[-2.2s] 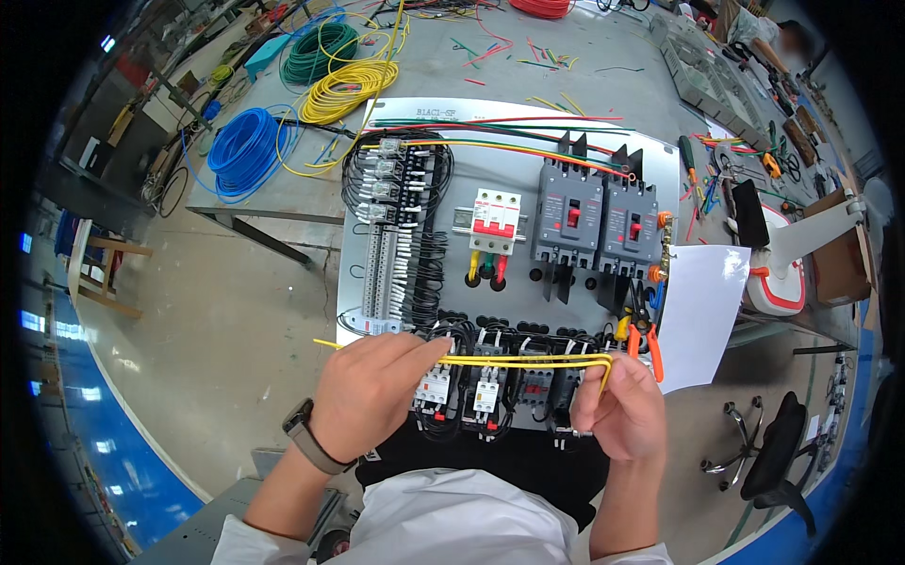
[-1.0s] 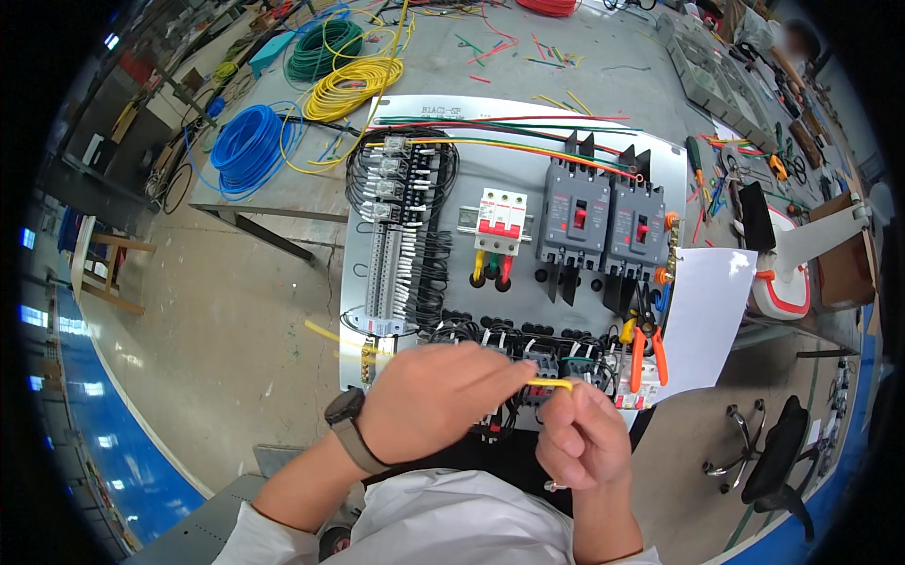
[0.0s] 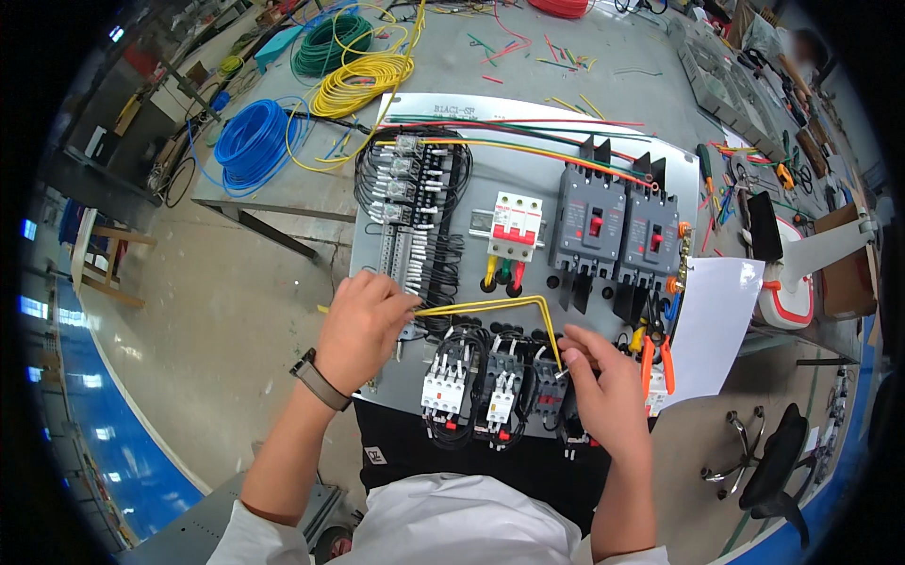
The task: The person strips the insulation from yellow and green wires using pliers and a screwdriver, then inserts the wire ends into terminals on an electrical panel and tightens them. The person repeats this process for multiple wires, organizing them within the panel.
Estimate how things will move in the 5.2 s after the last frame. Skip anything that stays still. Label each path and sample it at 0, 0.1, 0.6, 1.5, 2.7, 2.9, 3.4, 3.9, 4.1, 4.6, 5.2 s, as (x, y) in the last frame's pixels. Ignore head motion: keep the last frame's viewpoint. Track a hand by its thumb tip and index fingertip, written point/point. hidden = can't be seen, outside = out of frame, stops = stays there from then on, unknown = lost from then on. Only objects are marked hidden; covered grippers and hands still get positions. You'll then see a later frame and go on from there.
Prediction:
pair of green wires: (515, 127) (515, 127) (515, 127) (479, 126) (387, 414) (401, 445) (413, 448) (422, 450) (439, 440) (458, 435) (460, 441)
yellow and black T-handle driver: (638, 338) (638, 338) (638, 338) (638, 338) (638, 338) (638, 338) (638, 338) (638, 337) (649, 330) (749, 335) (652, 276)
left hand: (407, 314)/(415, 302) (408, 317)/(416, 303) (415, 320)/(420, 303) (470, 445)/(476, 425) (275, 343)/(313, 282) (230, 334)/(272, 292) (292, 427)/(347, 411) (425, 460)/(474, 434) (438, 453)/(482, 419) (458, 445)/(494, 423) (459, 452)/(490, 431)
right hand: (575, 351)/(573, 330) (577, 353)/(575, 332) (578, 358)/(578, 341) (479, 118)/(483, 112) (420, 446)/(420, 414) (420, 466)/(422, 438) (639, 368)/(641, 371) (638, 354)/(643, 367) (656, 350)/(652, 370) (774, 369)/(740, 283) (688, 236)/(659, 273)

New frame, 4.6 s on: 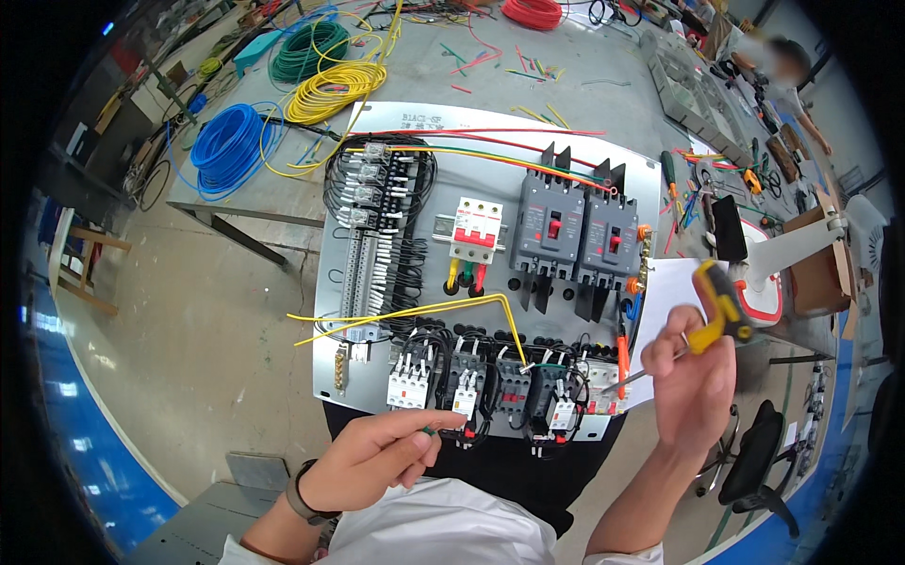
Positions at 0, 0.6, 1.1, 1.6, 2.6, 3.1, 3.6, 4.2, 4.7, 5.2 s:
pair of green wires: (426, 432) (428, 439) (434, 435) (438, 436) (431, 439) (424, 440) (425, 423) (439, 405) (442, 392) (450, 429)
yellow and black T-handle driver: (710, 328) (611, 275) (583, 277) (564, 270) (551, 297) (582, 306) (572, 274) (569, 290) (562, 270) (569, 276)
left hand: (425, 441)/(460, 420) (428, 449)/(457, 428) (435, 447)/(461, 427) (436, 445)/(463, 426) (425, 445)/(456, 431) (419, 447)/(451, 430) (417, 429)/(444, 416) (437, 422)/(461, 411) (515, 301)/(529, 301) (532, 300)/(550, 298)
right hand: (737, 358)/(701, 280) (645, 235)/(617, 271) (628, 252)/(590, 283) (618, 249)/(585, 227) (560, 278)/(563, 277) (578, 304)/(551, 230) (581, 293)/(584, 270) (538, 296)/(553, 282) (543, 277)/(540, 266) (548, 272)/(551, 260)

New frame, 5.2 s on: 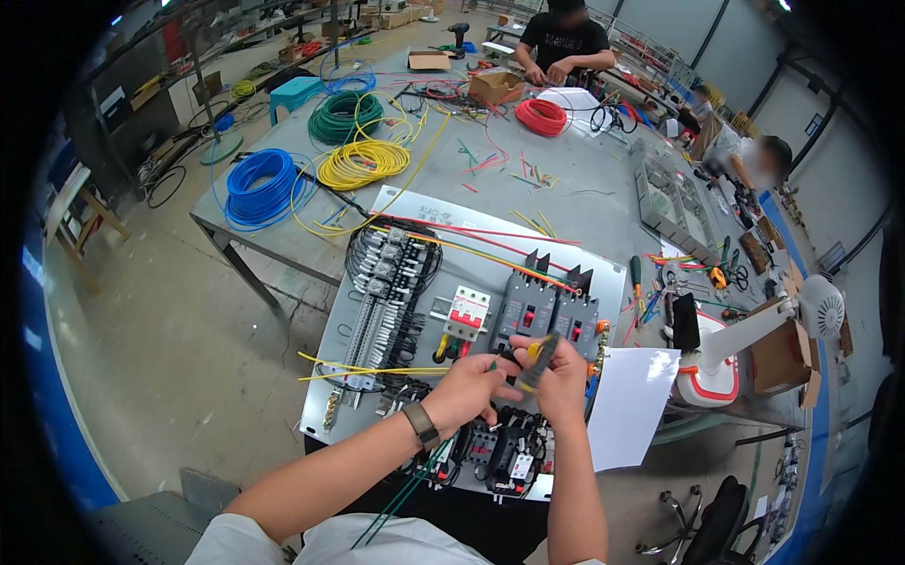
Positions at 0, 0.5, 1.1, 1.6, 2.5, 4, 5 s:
pair of green wires: (421, 473) (451, 461) (494, 238) (417, 329) (422, 319) stops
yellow and black T-handle driver: (536, 356) (534, 354) (547, 347) (530, 351) (560, 353) (552, 363) (532, 369)
left hand: (504, 371)/(519, 372) (509, 358)/(520, 356) (515, 248)/(524, 263) (487, 219)/(486, 210) (499, 361)/(506, 360) (490, 352)/(530, 348) (494, 362)/(524, 360)

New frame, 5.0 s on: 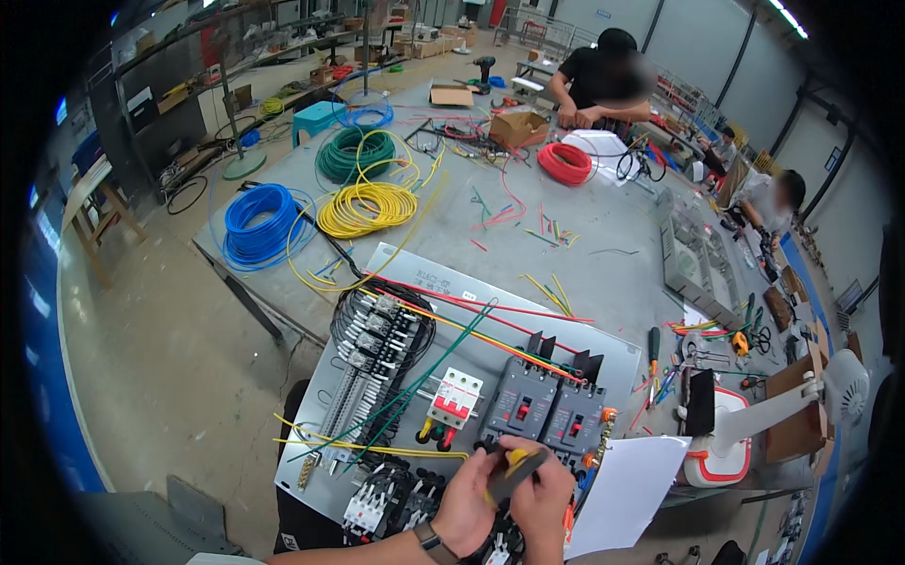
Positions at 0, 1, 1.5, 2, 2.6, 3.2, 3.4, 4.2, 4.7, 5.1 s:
pair of green wires: (410, 391) (410, 391) (410, 391) (410, 391) (410, 391) (410, 391) (410, 391) (410, 391) (398, 398) (398, 416)
yellow and black T-handle driver: (518, 466) (532, 461) (542, 470) (545, 473) (535, 480) (519, 489) (543, 509) outside outside outside
small silver terminal bolt: hidden hidden hidden hidden hidden hidden (497, 465) (545, 544) (530, 545) (533, 536)
left hand: (478, 452)/(513, 451) (481, 443)/(522, 447) (477, 443)/(518, 442) (479, 439)/(516, 444) (470, 437)/(509, 449) (473, 441)/(502, 451) (486, 457)/(501, 463) (489, 472)/(494, 476) (479, 321)/(474, 309) (489, 332)/(490, 333)
right hand: (516, 457)/(512, 443) (515, 460)/(511, 445) (521, 459)/(521, 444) (516, 464)/(524, 452) (510, 467)/(517, 454) (501, 482)/(503, 465) (517, 489)/(509, 483) outside/(563, 561) (554, 563)/(550, 559) (560, 552)/(558, 548)

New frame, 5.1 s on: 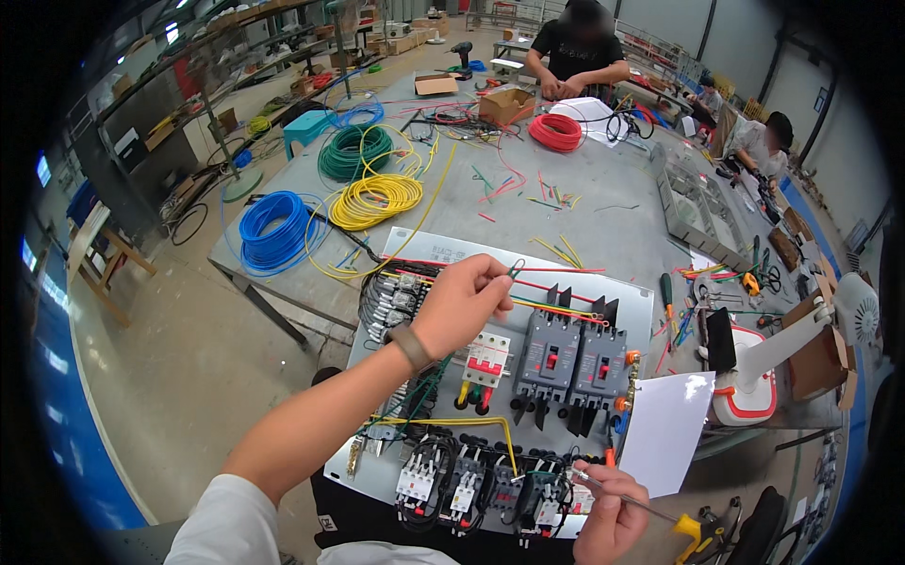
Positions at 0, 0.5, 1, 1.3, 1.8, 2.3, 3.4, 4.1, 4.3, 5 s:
pair of green wires: (431, 384) (556, 422) (553, 440) (535, 440) (515, 469) (517, 502) (497, 497) (466, 534) (496, 503) (465, 532)
yellow and black T-handle driver: (684, 525) (738, 519) (691, 540) (672, 546) (634, 520) (701, 543) (663, 535) (658, 532) (645, 542) (643, 536)
small silver terminal bolt: (578, 476) (589, 422) (577, 426) (560, 440) (570, 458) (573, 482) (544, 481) (538, 486) stops
left hand: (507, 285)/(508, 287) (541, 445)/(546, 427) (539, 462)/(549, 442) (516, 453)/(520, 438) (510, 485)/(504, 470) (499, 525)/(485, 510) (482, 508)/(477, 501) (484, 516)/(482, 519) (483, 511)/(473, 506) (487, 514)/(489, 512)
right hand: (606, 489)/(604, 485) (613, 449)/(634, 444) (596, 450)/(610, 440) (570, 455)/(579, 452) (579, 473)/(591, 466) (584, 493)/(602, 486) (556, 490)/(564, 486) (554, 492)/(561, 490) stops

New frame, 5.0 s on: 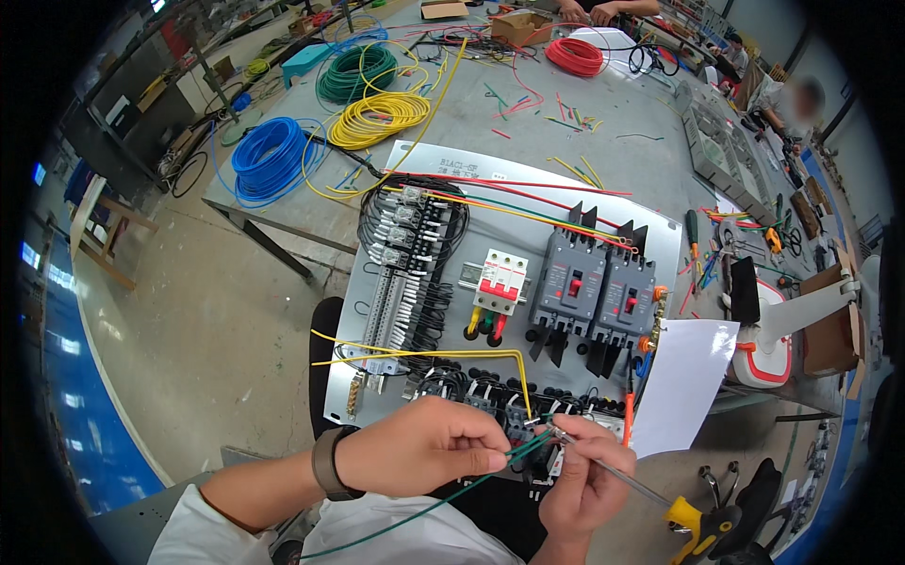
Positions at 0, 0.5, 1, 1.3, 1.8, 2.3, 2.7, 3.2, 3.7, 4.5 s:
pair of green wires: (474, 483) (448, 496) (476, 465) (438, 444) (427, 449) (435, 457) (456, 429) (461, 409) (462, 415) (470, 425)
yellow and black T-handle driver: (680, 511) (673, 516) (633, 470) (666, 437) (572, 302) (582, 269) (576, 274) stops
orange-handled wire stripper pliers: (629, 394) (629, 394) (629, 394) (629, 394) (629, 394) (629, 394) (629, 394) (629, 394) (627, 393) (483, 494)
small silver terminal bolt: (557, 432) (564, 439) (527, 434) (485, 407) (448, 427) (455, 440) (470, 417) (481, 399) (484, 409) (490, 422)
left hand: (500, 468)/(502, 464) (536, 443)/(554, 455) (501, 436)/(530, 437) (456, 409)/(490, 407) (427, 436)/(450, 420) (436, 449)/(460, 431) (452, 430)/(472, 409) (459, 419)/(475, 387) (460, 428)/(492, 382) (454, 434)/(502, 390)
right hand: (571, 446)/(581, 441) (581, 461)/(601, 454) (559, 458)/(566, 444) (588, 429)/(589, 420) (662, 337)/(646, 319) (662, 297)/(660, 295) (662, 313)/(663, 296) (615, 422)/(643, 396) (633, 416)/(637, 390) (489, 519)/(430, 503)

